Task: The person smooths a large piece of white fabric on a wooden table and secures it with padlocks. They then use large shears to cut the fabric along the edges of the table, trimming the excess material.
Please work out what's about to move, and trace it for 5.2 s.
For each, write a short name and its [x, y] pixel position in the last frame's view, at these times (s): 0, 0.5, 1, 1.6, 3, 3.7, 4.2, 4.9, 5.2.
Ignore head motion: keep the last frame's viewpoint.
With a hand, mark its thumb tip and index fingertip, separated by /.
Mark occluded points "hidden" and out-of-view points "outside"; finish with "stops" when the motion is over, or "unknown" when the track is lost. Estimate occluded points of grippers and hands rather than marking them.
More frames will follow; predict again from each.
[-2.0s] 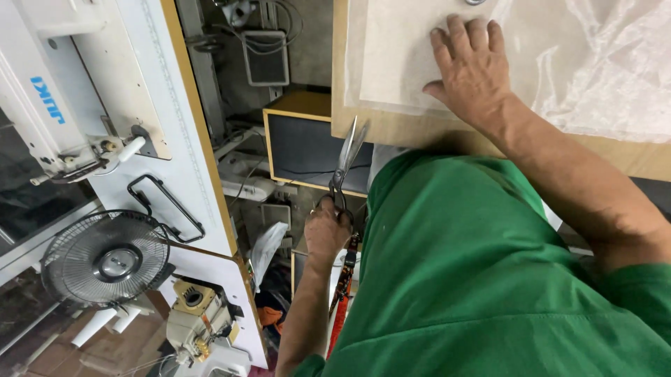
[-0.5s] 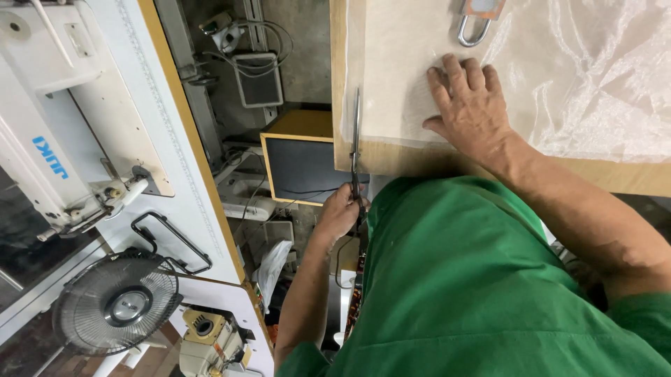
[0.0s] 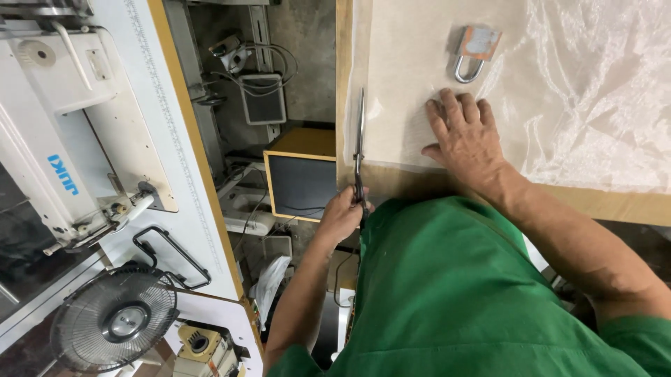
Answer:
large black-handled shears: [359, 159] [358, 140] [357, 117] [356, 73] outside outside outside [272, 42] [302, 74]
left hand: [372, 203]/[370, 193] [367, 185]/[369, 178] [366, 166]/[369, 165] [364, 125]/[365, 121] [371, 41]/[375, 41] outside outside [286, 69]/[286, 56] [331, 116]/[314, 100]

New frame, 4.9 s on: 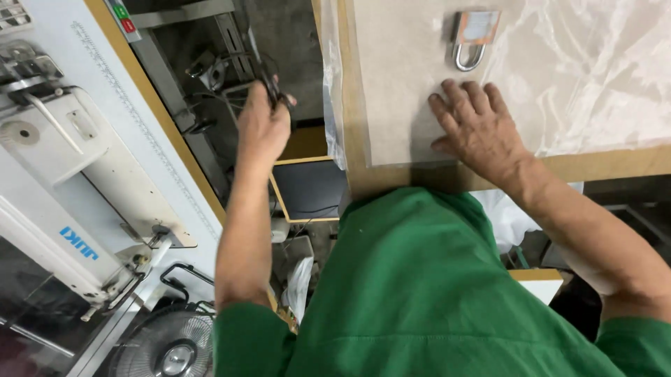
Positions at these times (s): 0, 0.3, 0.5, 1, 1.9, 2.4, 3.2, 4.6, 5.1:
large black-handled shears: [262, 71] [297, 92] [281, 93] [233, 64] [245, 71] outside outside outside outside
left hand: [283, 97]/[279, 81] [336, 129]/[314, 115] [312, 126]/[299, 112] [266, 103]/[261, 94] [258, 120]/[257, 105] [240, 45]/[242, 15] outside outside outside
right hand: [436, 147]/[433, 97] [434, 146]/[434, 97] [437, 146]/[436, 97] [386, 192]/[387, 173] [358, 190]/[371, 175] [358, 187]/[373, 178] [334, 46]/[361, 25] outside outside

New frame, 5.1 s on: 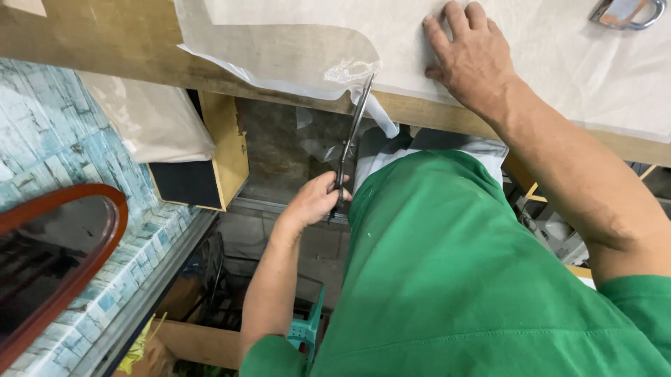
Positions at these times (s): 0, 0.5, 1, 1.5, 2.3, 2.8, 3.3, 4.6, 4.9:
large black-handled shears: [347, 145] [342, 134] [347, 131] [382, 123] [375, 128] [386, 122] [400, 118] [420, 64] [416, 48]
left hand: [347, 195]/[351, 181] [322, 181]/[336, 184] [328, 180]/[340, 172] [402, 171]/[395, 177] [393, 175]/[387, 183] [406, 168]/[402, 177] [433, 154]/[431, 156] [481, 81]/[478, 73] [487, 46]/[482, 42]
right hand: [427, 74]/[429, 14] [430, 76]/[430, 17] [431, 74]/[431, 15] [438, 59]/[433, 6] [434, 74]/[432, 3] [435, 75]/[433, 4] [436, 67]/[432, 11] [418, 7]/outside [421, 2]/outside

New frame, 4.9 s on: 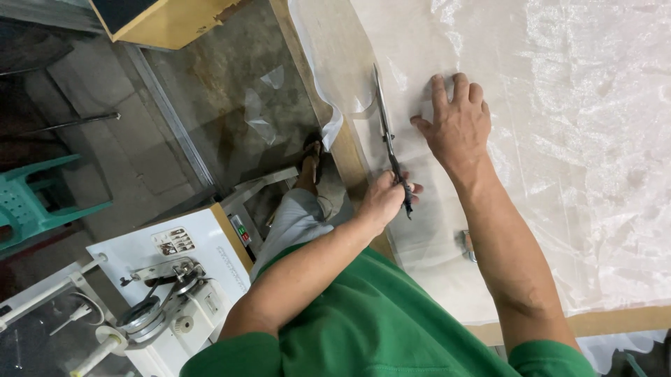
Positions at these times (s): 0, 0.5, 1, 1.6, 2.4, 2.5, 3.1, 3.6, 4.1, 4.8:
large black-handled shears: [388, 138] [386, 138] [391, 128] [390, 110] [379, 72] [379, 69] [368, 46] [359, 28] [351, 11] outside
left hand: [414, 185]/[414, 181] [413, 182]/[409, 186] [419, 173]/[419, 169] [421, 154]/[422, 149] [412, 112]/[413, 110] [413, 110]/[413, 109] [404, 85]/[405, 83] [393, 68]/[395, 67] [382, 55]/[385, 55] [365, 28]/[369, 28]
right hand: [417, 122]/[437, 79] [416, 121]/[437, 79] [426, 112]/[436, 79] [451, 112]/[435, 81] [454, 109]/[437, 78] [453, 107]/[436, 78] [452, 100]/[434, 73] stops

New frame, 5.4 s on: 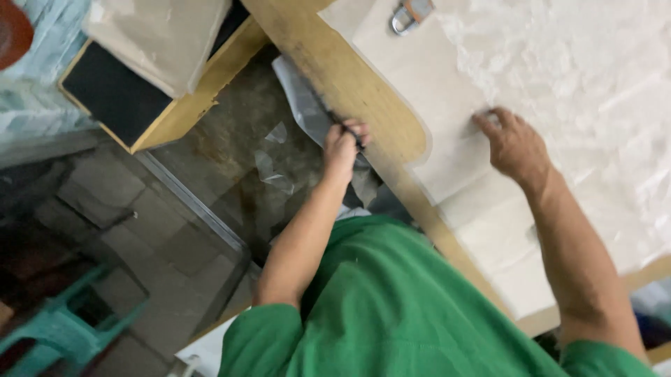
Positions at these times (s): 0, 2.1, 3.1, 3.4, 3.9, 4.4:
large black-handled shears: [327, 111] [306, 170] [243, 97] [279, 95] [308, 76] [326, 70]
left hand: [361, 123]/[358, 120] [305, 196]/[297, 196] [237, 135]/[232, 134] [264, 133]/[257, 130] [290, 112]/[280, 112] [312, 109]/[316, 109]
right hand: [495, 134]/[475, 118] [510, 315]/[512, 315] [411, 141]/[431, 122] [393, 87]/[406, 63] [405, 91]/[406, 52] [394, 90]/[405, 53]

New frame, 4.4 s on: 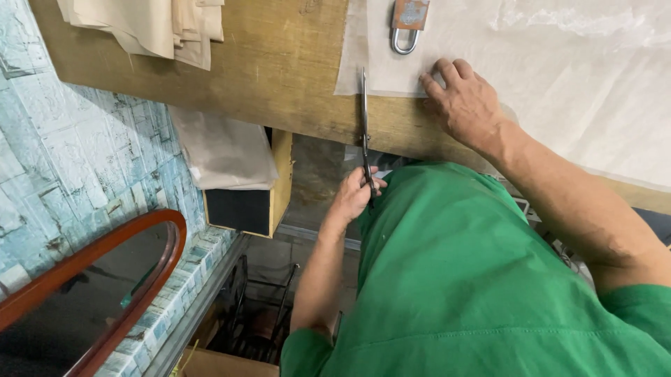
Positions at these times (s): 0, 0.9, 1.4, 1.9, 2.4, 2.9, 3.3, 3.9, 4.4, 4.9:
large black-handled shears: [365, 139] [361, 120] [359, 112] [356, 94] [357, 82] [356, 64] [358, 52] [360, 31] [342, 124] [298, 159]
small tapered sheer white fabric offcut: [350, 65] [350, 65] [350, 65] [350, 65] [350, 65] [350, 65] [350, 65] [350, 65] [350, 65] [321, 77]
left hand: [376, 182]/[378, 171] [373, 167]/[372, 158] [370, 158]/[373, 152] [368, 142]/[370, 135] [367, 130]/[369, 124] [366, 115]/[368, 108] [369, 103]/[370, 100] [371, 84]/[373, 81] [360, 165]/[360, 156] [323, 194]/[318, 181]
right hand: [435, 111]/[422, 75] [419, 87]/[415, 55] [381, 24]/outside [386, 27]/outside [385, 15]/outside [388, 18]/outside [389, 19]/outside [388, 18]/outside [383, 7]/outside [332, 130]/[316, 114]

